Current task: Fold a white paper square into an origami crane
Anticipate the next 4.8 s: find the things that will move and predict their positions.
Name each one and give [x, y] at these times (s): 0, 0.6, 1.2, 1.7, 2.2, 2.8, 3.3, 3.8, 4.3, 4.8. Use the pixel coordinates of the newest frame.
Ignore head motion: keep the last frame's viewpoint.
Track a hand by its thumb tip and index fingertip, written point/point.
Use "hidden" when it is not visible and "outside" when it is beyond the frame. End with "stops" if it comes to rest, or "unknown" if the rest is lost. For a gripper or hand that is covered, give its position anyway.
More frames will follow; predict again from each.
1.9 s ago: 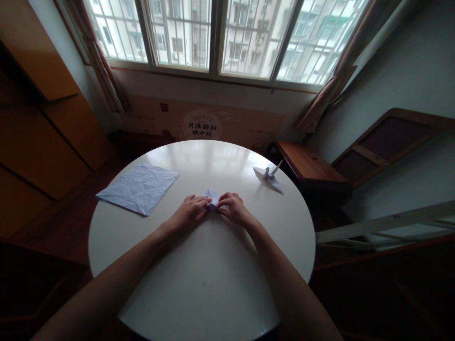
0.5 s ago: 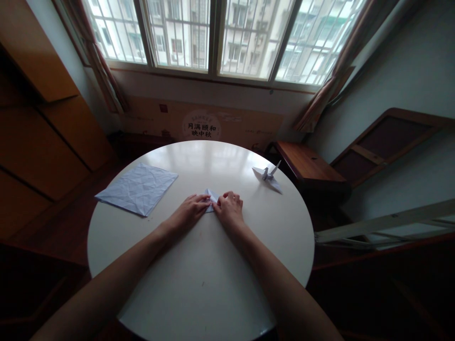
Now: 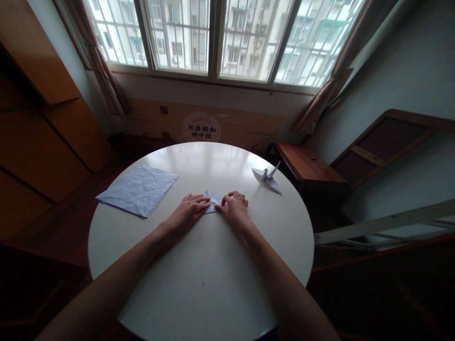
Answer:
partly folded white origami paper: [212, 202] [206, 197] [208, 197] [206, 195] [206, 197] [205, 196] [204, 196] [206, 196] stops
left hand: [207, 209]/[214, 205] [202, 204]/[208, 199] [202, 207]/[210, 201] [205, 209]/[211, 203] [204, 211]/[203, 208] [202, 208]/[203, 208] [203, 210]/[203, 213] [201, 208]/[199, 214] [208, 212]/[211, 200] [205, 211]/[210, 200]
right hand: [216, 203]/[222, 206] [215, 210]/[205, 205] [220, 204]/[214, 202] [213, 208]/[205, 204] [217, 203]/[212, 203] [214, 206]/[208, 203] [212, 207]/[206, 203] [218, 203]/[214, 204] stops

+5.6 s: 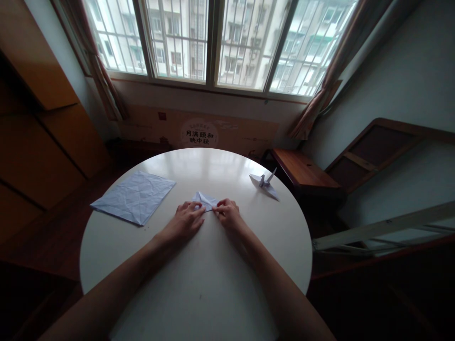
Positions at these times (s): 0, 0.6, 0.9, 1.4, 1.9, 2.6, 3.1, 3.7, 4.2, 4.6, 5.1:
partly folded white origami paper: [205, 203] [206, 203] [205, 203] [205, 202] [205, 203] [211, 208] [212, 218] [212, 217] stops
left hand: [203, 219]/[208, 210] [203, 220]/[209, 211] [203, 220]/[209, 211] [203, 220]/[209, 211] [203, 220]/[209, 210] [202, 219]/[213, 207] [204, 227]/[209, 230] [210, 230]/[211, 229] [205, 224]/[209, 223] [209, 227]/[211, 220] [201, 220]/[205, 223]
right hand: [216, 212]/[210, 209] [215, 212]/[210, 208] [216, 213]/[210, 207] [216, 214]/[210, 207] [216, 214]/[210, 207] [217, 207]/[213, 200] [214, 210]/[211, 207] [214, 210]/[212, 208] [219, 210]/[214, 205] [218, 211]/[213, 205] [210, 214]/[209, 204]

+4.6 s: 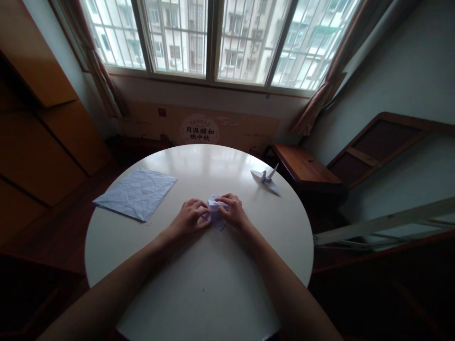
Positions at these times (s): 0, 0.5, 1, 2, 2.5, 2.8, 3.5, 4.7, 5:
left hand: [210, 223]/[212, 216] [203, 216]/[207, 219] [209, 221]/[214, 221] [208, 221]/[210, 208] [205, 222]/[207, 213] [204, 222]/[207, 215] [203, 223]/[208, 211] [201, 217]/[208, 209] [197, 213]/[207, 207]
right hand: [219, 207]/[214, 201] [212, 210]/[211, 200] [222, 203]/[219, 191] [222, 205]/[218, 202] stops

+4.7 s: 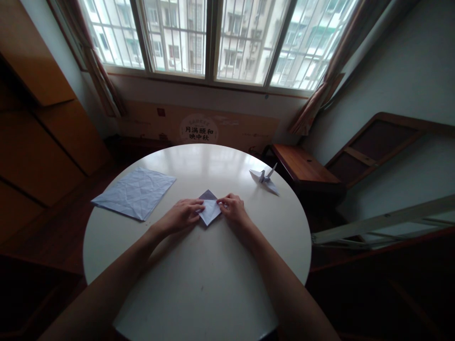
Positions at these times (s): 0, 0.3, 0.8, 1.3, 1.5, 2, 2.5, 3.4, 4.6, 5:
partly folded white origami paper: [208, 208] [206, 209] [205, 212] [206, 216] [204, 217] [205, 217] [206, 217] [212, 209] [206, 207] [206, 203]
left hand: [200, 217]/[207, 209] [196, 212]/[205, 206] [197, 210]/[206, 208] [198, 210]/[204, 209] [199, 208]/[203, 208] [200, 210]/[197, 213] [202, 207]/[200, 206] [206, 219]/[213, 219] [208, 220]/[208, 213] [203, 212]/[207, 209]
right hand: [220, 205]/[216, 202] [216, 204]/[214, 203] [209, 216]/[207, 207] [215, 209]/[209, 204] [214, 209]/[209, 207] [213, 210]/[213, 215] [215, 211]/[216, 216] [223, 198]/[222, 196] [212, 211]/[213, 209] [209, 215]/[212, 214]

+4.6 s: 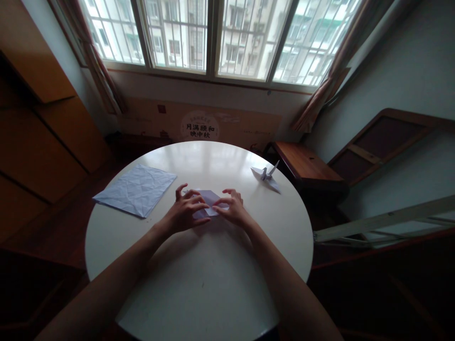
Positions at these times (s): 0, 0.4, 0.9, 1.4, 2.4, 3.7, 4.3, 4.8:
partly folded white origami paper: [207, 205] [207, 200] [208, 201] [206, 199] [204, 199] [202, 196] [203, 198] [207, 205]
left hand: [209, 217]/[209, 210] [204, 209]/[208, 206] [202, 209]/[208, 203] [199, 209]/[200, 210] [195, 206]/[197, 205] [197, 204]/[197, 202] [196, 204]/[190, 192] [198, 208]/[199, 197]
right hand: [213, 209]/[214, 206] [210, 212]/[213, 211] [213, 210]/[215, 210] [214, 212]/[211, 210] [218, 213]/[219, 211] [220, 208]/[216, 195] [217, 207]/[215, 196] [216, 202]/[212, 200]

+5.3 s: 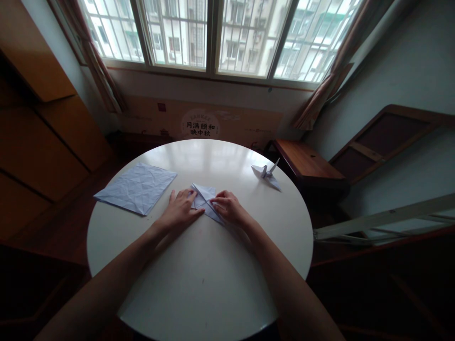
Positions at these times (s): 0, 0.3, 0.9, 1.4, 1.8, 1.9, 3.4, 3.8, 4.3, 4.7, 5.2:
partly folded white origami paper: [206, 202] [205, 202] [207, 207] [208, 208] [205, 203] [201, 200] [203, 220] [215, 225] [215, 225] [214, 225] [212, 229]
left hand: [204, 210]/[199, 194] [201, 207]/[200, 193] [204, 215]/[203, 208] [207, 216]/[212, 200] [205, 213]/[206, 197] [203, 210]/[201, 195] [208, 213]/[207, 208] [210, 215]/[214, 213] [207, 212]/[210, 204] [206, 212]/[209, 204] [211, 217]/[209, 202]
right hand: [214, 207]/[208, 202] [213, 208]/[207, 202] [212, 209]/[206, 204] [212, 208]/[206, 205] [208, 216]/[205, 203] [208, 218]/[205, 201] [212, 209]/[208, 202] stops

